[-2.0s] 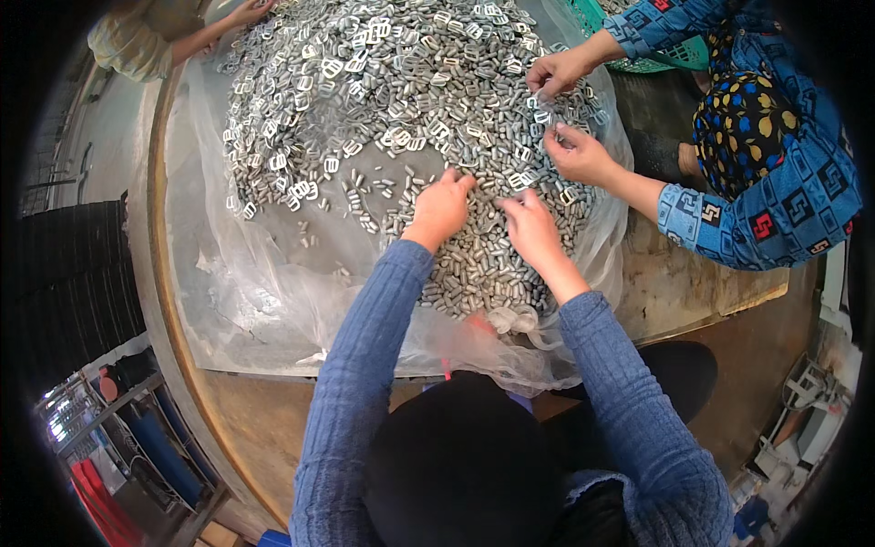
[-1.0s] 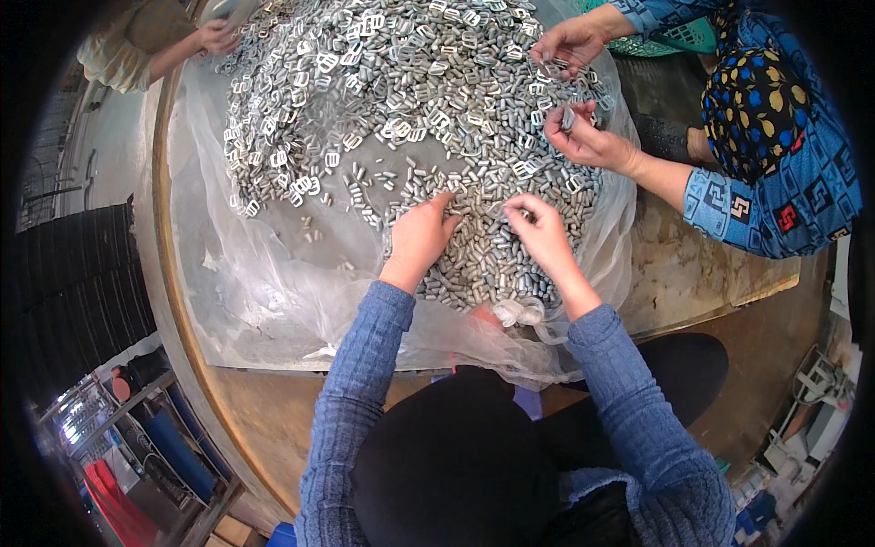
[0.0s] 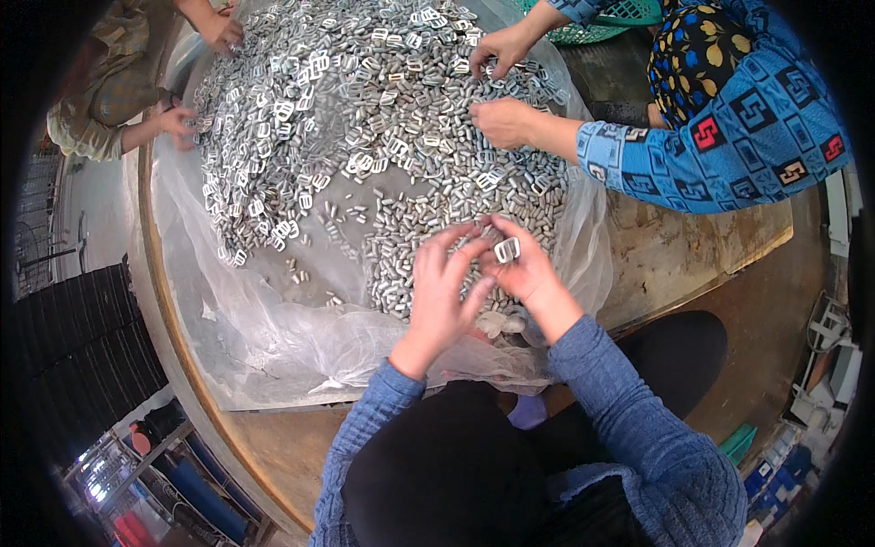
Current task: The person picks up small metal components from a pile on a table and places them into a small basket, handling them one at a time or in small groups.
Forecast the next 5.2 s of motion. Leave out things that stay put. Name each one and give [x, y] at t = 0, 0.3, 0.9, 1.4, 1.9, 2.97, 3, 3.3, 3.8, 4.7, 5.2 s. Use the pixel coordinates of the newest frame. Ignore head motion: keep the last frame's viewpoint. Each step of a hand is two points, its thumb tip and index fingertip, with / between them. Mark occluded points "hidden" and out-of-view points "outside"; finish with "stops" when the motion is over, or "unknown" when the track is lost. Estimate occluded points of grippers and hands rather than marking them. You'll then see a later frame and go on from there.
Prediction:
bunch of silver buckles: [506, 249] hidden hidden hidden [519, 221] [546, 226] [538, 232] [536, 231] [486, 250] [511, 7] hidden
bunch of silver buckles: hidden hidden hidden [414, 244] [414, 241] [442, 184] [453, 190] [437, 207] [477, 253] hidden hidden
left hand: [488, 274]/[484, 241] [405, 210]/[387, 175] [432, 255]/[440, 220] [426, 240]/[426, 230] [419, 247]/[412, 233] [447, 203]/[445, 185] [457, 202]/[456, 181] [451, 207]/[448, 205] [486, 260]/[477, 247] [383, 254]/[377, 239] [414, 201]/[407, 176]
right hand: [500, 214]/[487, 217] [558, 168]/[558, 166] [472, 226]/[472, 225] [478, 243]/[476, 223] [513, 206]/[511, 201] [527, 231]/[525, 218] [521, 238]/[521, 224] [516, 235]/[518, 227] [493, 229]/[478, 229] outside [464, 189]/[444, 167]

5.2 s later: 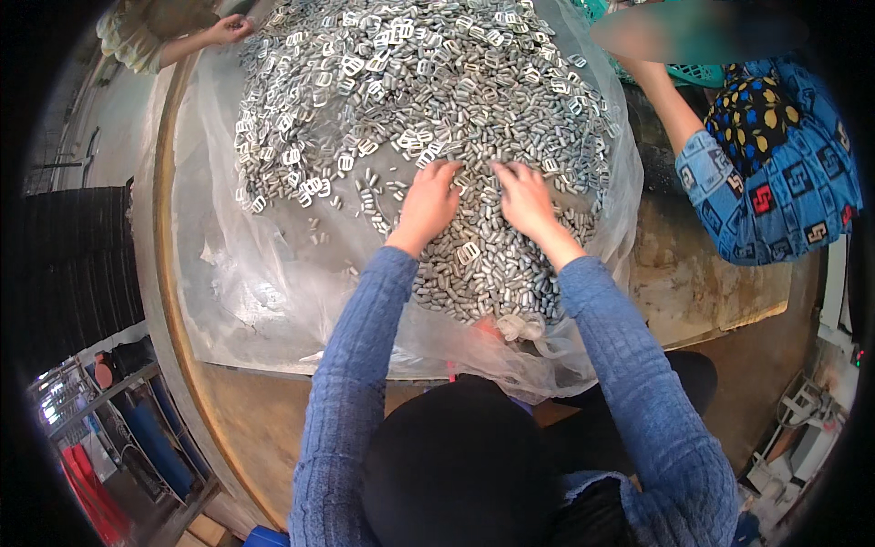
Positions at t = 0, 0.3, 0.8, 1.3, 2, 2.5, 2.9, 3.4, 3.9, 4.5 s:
bunch of silver buckles: hidden hidden hidden [519, 241] [524, 219] [521, 254] [498, 192] [527, 173] [501, 172] [495, 243]
bunch of silver buckles: hidden hidden hidden hidden hidden hidden hidden [425, 196] [447, 152] [458, 215]
left hand: [458, 189]/[458, 163] [463, 223]/[471, 202] [417, 242]/[429, 226] [458, 277]/[450, 271] [439, 246]/[430, 238] [514, 233]/[514, 210] [455, 202]/[450, 185] [428, 200]/[431, 190] [458, 154]/[450, 136] [468, 222]/[463, 201]
right hand: [506, 191]/[493, 165] [494, 224]/[481, 204] [524, 239]/[513, 222] [509, 238]/[513, 233] [509, 217]/[513, 211] [528, 214]/[509, 218] [495, 199]/[502, 186] [525, 170]/[517, 161] [497, 172]/[501, 169] [485, 214]/[484, 214]

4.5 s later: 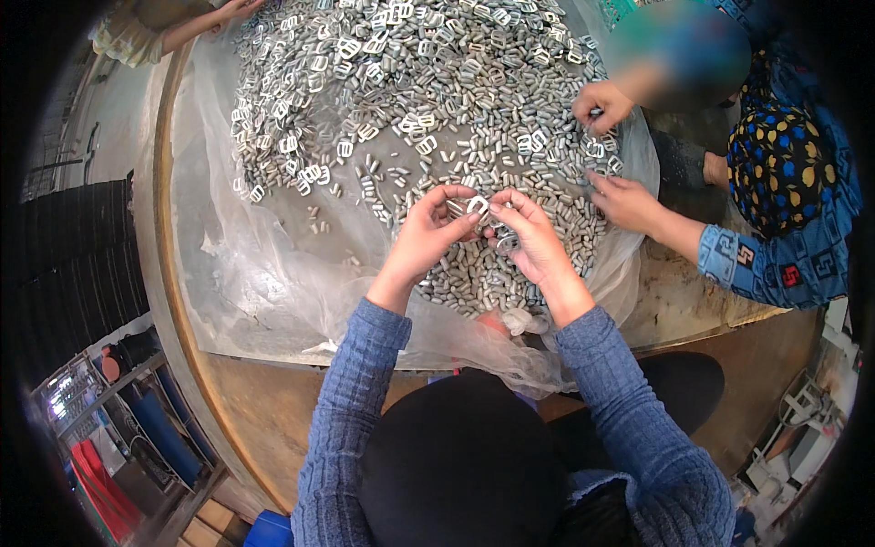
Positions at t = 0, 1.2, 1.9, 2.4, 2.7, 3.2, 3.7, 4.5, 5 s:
bunch of silver buckles: [503, 238] [509, 232] [508, 246] [539, 223] [517, 238] [512, 244] [514, 245] [526, 227] [629, 24]
bunch of silver buckles: [465, 208] [456, 237] [466, 234] [455, 216] [449, 206] [452, 225] [461, 235] hidden hidden
left hand: [475, 216]/[470, 192] [466, 239]/[468, 226] [459, 225]/[465, 213] [473, 197]/[462, 188] [472, 209]/[465, 203] [477, 236]/[474, 215] [480, 256]/[475, 222] [532, 260]/[558, 236] [408, 223]/[409, 204]
right hand: [493, 208]/[492, 207] [490, 235]/[488, 225] [485, 247]/[489, 244] [515, 228]/[519, 215] [498, 242]/[505, 235] [495, 229]/[491, 227] [496, 236]/[495, 229] [543, 202]/[524, 202] [641, 10]/[619, 1]

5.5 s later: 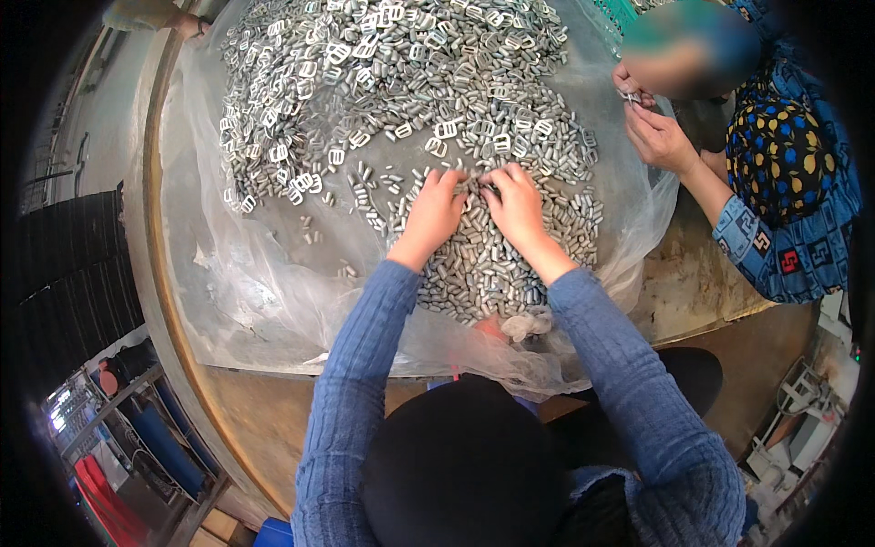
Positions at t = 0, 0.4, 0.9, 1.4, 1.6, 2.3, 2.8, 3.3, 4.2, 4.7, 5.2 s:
bunch of silver buckles: hidden [508, 183] [494, 178] [497, 184] [521, 175] [523, 188] [524, 196] [525, 200] [517, 218] [516, 239] [517, 229]
bunch of silver buckles: hidden hidden [426, 237] [421, 166] [420, 145] [460, 183] [460, 201] [457, 203] [440, 215] [452, 219] [452, 223]
left hand: [463, 197]/[463, 172] [408, 219]/[418, 205] [433, 246]/[441, 226] [437, 149]/[415, 132] [442, 159]/[426, 143] [468, 187]/[469, 174] [479, 211]/[466, 198] [474, 209]/[468, 194] [456, 206]/[458, 201] [465, 206]/[467, 196] [466, 214]/[470, 204]
right hand: [486, 193]/[485, 180] [500, 181]/[498, 174] [505, 170]/[502, 170] [491, 189]/[496, 179] [524, 170]/[520, 166] [532, 195]/[515, 164] [517, 204]/[523, 195] [514, 203]/[507, 195] [499, 220]/[501, 210] [505, 229]/[510, 219] [502, 230]/[503, 216]

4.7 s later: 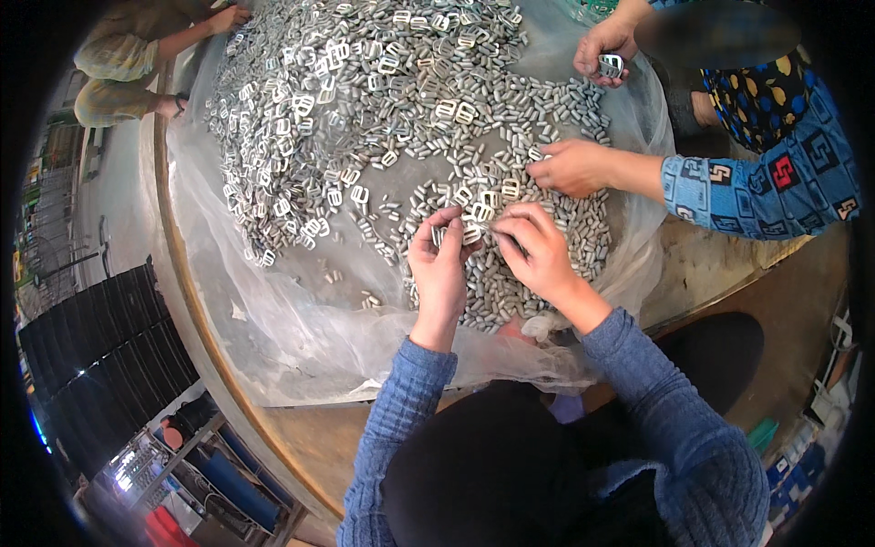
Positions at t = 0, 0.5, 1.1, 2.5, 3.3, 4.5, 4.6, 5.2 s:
bunch of silver buckles: [511, 241] [510, 230] [551, 208] [543, 60] hidden hidden hidden hidden
bunch of silver buckles: [446, 235] [446, 240] [398, 234] hidden hidden hidden hidden hidden
bunch of silver buckles: hidden hidden hidden hidden [512, 203] [516, 228] [517, 214] hidden
left hand: [455, 220]/[455, 209] [458, 228]/[460, 216] [404, 226]/[399, 211] [389, 238]/[359, 216] [463, 191]/[457, 181] [492, 250]/[506, 214] [505, 253]/[518, 217] [356, 236]/[344, 222]
right hand: [499, 233]/[499, 223] [496, 235]/[492, 221] [547, 209]/[546, 199] [558, 31]/[506, 18] [508, 210]/[504, 191] [522, 200]/[503, 196] [523, 184]/[506, 181] [480, 202]/[472, 173]

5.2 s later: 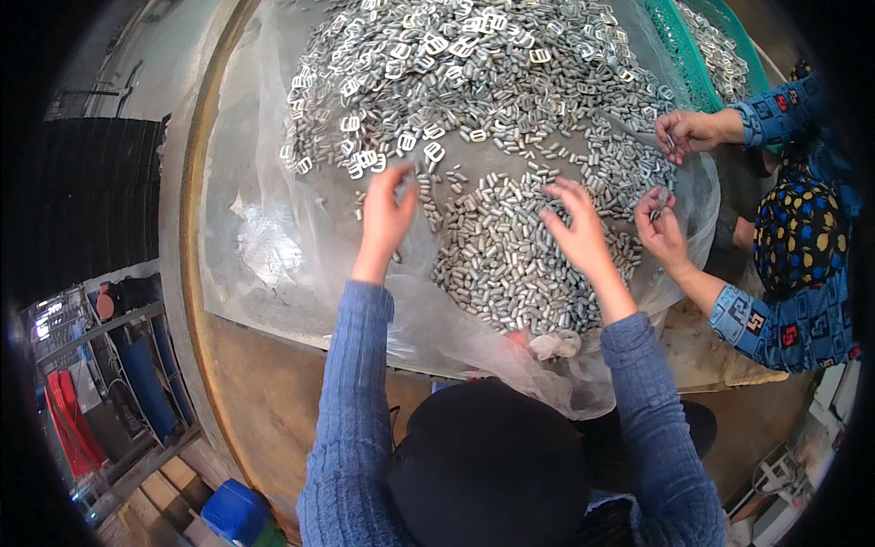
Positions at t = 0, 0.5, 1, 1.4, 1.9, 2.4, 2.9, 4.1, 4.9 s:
bunch of silver buckles: hidden hidden hidden hidden hidden [567, 203] [560, 230] [550, 192] [548, 204]
bunch of silver buckles: hidden hidden hidden hidden hidden [515, 189] [475, 214] [492, 179] [476, 179]
left hand: [414, 187]/[410, 169] [360, 129]/[329, 130] [403, 126]/[385, 114] [468, 128]/[418, 110] [472, 178]/[474, 167] [525, 193]/[526, 183] [474, 184]/[488, 197] [507, 185]/[495, 170] [481, 196]/[472, 183]
right hand: [545, 215]/[549, 187] [533, 240]/[539, 206] [543, 237]/[546, 207] [539, 237]/[545, 206] [568, 180]/[580, 163] [567, 210]/[564, 208] [584, 221]/[561, 222] [544, 203]/[553, 187] [564, 182]/[545, 179]

